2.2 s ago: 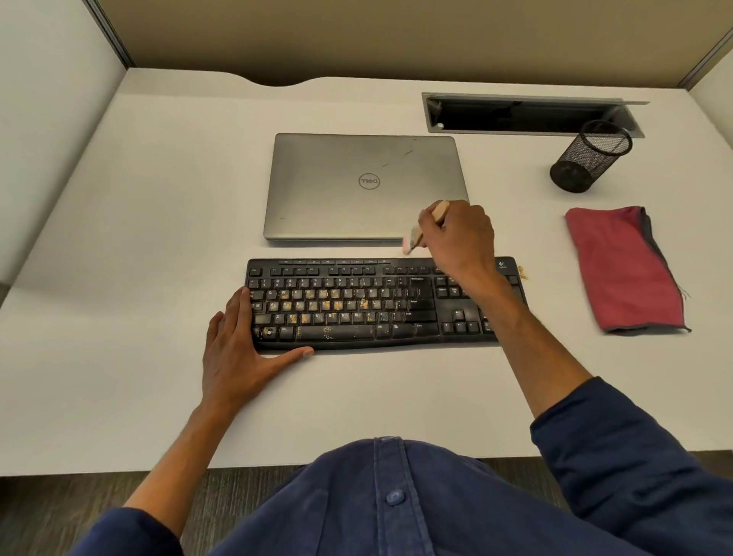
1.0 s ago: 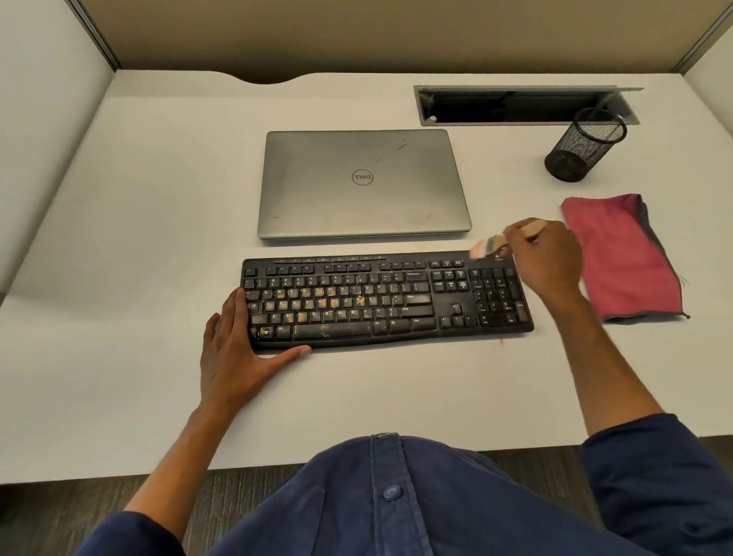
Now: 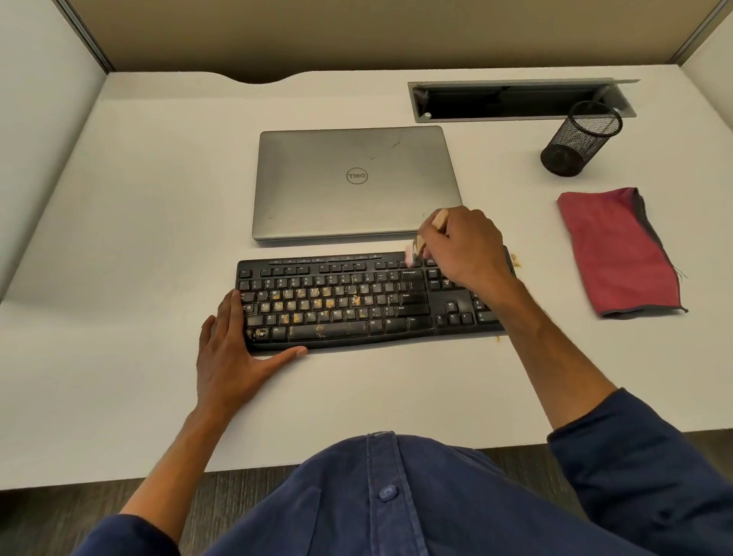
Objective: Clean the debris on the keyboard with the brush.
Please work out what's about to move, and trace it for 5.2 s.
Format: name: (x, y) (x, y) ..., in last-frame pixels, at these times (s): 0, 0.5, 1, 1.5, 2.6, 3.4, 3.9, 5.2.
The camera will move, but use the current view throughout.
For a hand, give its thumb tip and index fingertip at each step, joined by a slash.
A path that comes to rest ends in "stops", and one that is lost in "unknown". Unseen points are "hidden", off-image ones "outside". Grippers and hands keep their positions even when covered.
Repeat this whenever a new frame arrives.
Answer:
small wooden-handled brush: (425, 236) (414, 238) (402, 247) (398, 243) (379, 253) (346, 268) (344, 282) (419, 281)
right hand: (429, 222)/(424, 241) (414, 226)/(413, 245) (401, 227)/(402, 246) (396, 233)/(392, 249) (378, 237)/(374, 256) (344, 269)/(341, 274) (335, 285)/(334, 284) (412, 267)/(411, 282)

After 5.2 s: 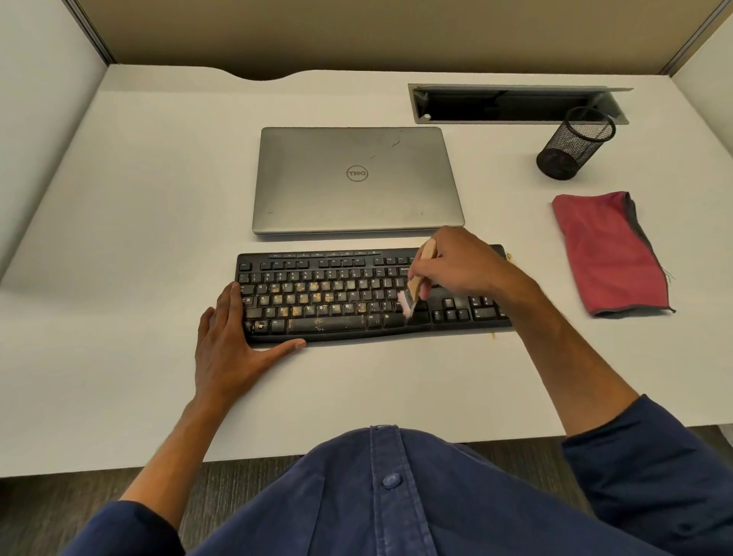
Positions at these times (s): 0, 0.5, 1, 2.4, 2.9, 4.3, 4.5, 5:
small wooden-handled brush: (418, 276) (404, 285) (392, 283) (369, 287) (331, 295) (386, 285) (392, 302) (377, 299)
right hand: (411, 261)/(410, 277) (396, 267)/(397, 285) (387, 271)/(386, 289) (362, 275)/(363, 297) (325, 280)/(322, 298) (384, 273)/(378, 288) (386, 284)/(382, 301) (370, 289)/(370, 309)

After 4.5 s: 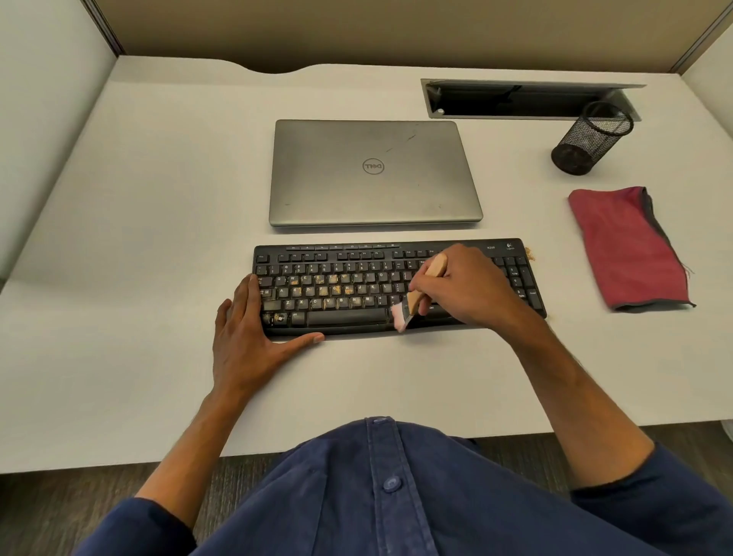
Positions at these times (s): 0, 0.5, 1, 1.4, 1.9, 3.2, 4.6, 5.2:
small wooden-handled brush: (419, 292) (405, 289) (411, 298) (426, 294) (415, 304) (290, 298) (274, 272) (288, 273)
left hand: (320, 332)/(255, 275) (319, 333)/(255, 274) (319, 333)/(256, 274) (319, 333)/(256, 275) (319, 334)/(256, 275) (290, 336)/(247, 281) (288, 329)/(249, 278) (288, 326)/(244, 276)
right hand: (412, 275)/(408, 291) (398, 279)/(396, 299) (405, 281)/(403, 300) (422, 280)/(418, 302) (410, 284)/(403, 301) (284, 294)/(280, 305) (261, 262)/(268, 271) (279, 266)/(297, 271)

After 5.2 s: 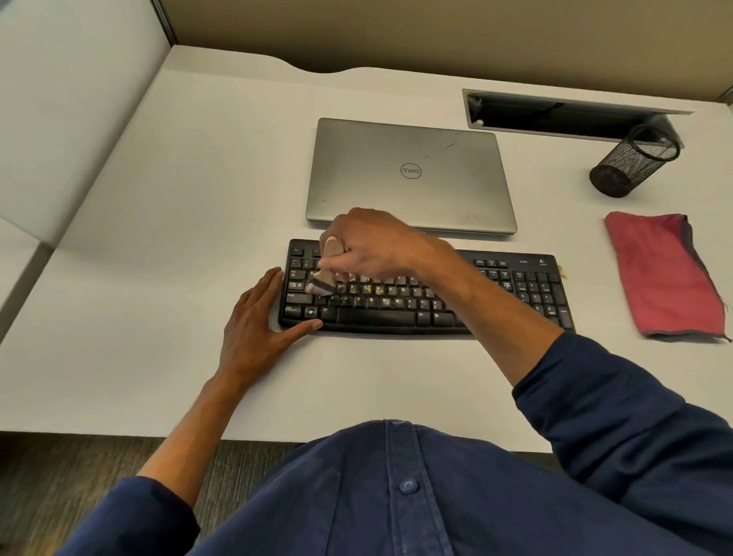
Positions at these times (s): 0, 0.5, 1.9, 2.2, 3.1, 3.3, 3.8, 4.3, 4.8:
small wooden-handled brush: (326, 267) (322, 272) (386, 261) (358, 243) (385, 259) (384, 253) (377, 244) (364, 255) (365, 252)
right hand: (319, 259)/(335, 267) (314, 265)/(339, 274) (380, 251)/(391, 257) (350, 234)/(354, 242) (381, 239)/(390, 254) (380, 240)/(389, 254) (373, 230)/(381, 244) (359, 239)/(367, 253) (357, 233)/(367, 242)

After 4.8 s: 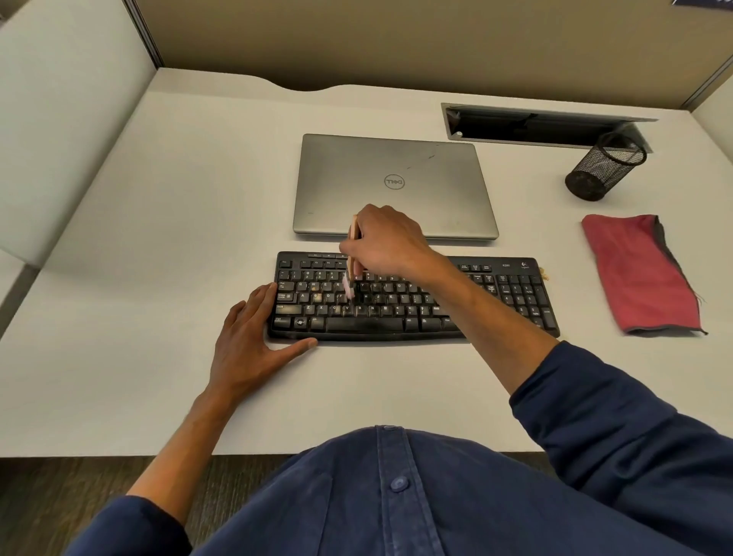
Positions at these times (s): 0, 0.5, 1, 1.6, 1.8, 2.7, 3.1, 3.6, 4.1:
small wooden-handled brush: (352, 261) (341, 267) (339, 275) (327, 268) (322, 265) (310, 256) (297, 263) (282, 261) (332, 269)
right hand: (343, 243)/(353, 251) (336, 256)/(345, 267) (331, 262)/(342, 271) (321, 252)/(332, 263) (315, 254)/(326, 265) (304, 249)/(316, 264) (292, 253)/(307, 271) (271, 256)/(278, 266) (326, 264)/(334, 272)

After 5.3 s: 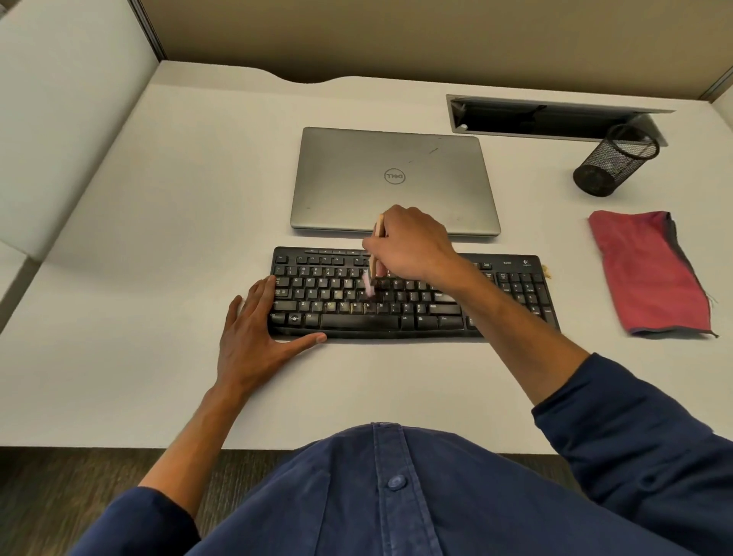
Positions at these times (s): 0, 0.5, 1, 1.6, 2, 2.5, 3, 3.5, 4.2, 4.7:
small wooden-handled brush: (373, 257) (382, 272) (369, 285) (358, 273) (356, 290) (382, 285) (385, 285) (421, 318) (429, 341) (514, 321)
left hand: (322, 333)/(271, 274) (320, 334)/(270, 273) (320, 334)/(270, 274) (322, 333)/(270, 273) (320, 333)/(270, 273) (321, 334)/(271, 274) (321, 333)/(272, 274) (321, 333)/(273, 274) (320, 335)/(274, 275) (333, 336)/(296, 271)
right hand: (370, 242)/(378, 255) (376, 258)/(382, 273) (361, 265)/(371, 282) (350, 263)/(359, 279) (346, 268)/(356, 282) (373, 270)/(382, 282) (383, 276)/(388, 296) (418, 300)/(415, 321) (434, 333)/(426, 340) (523, 312)/(508, 320)

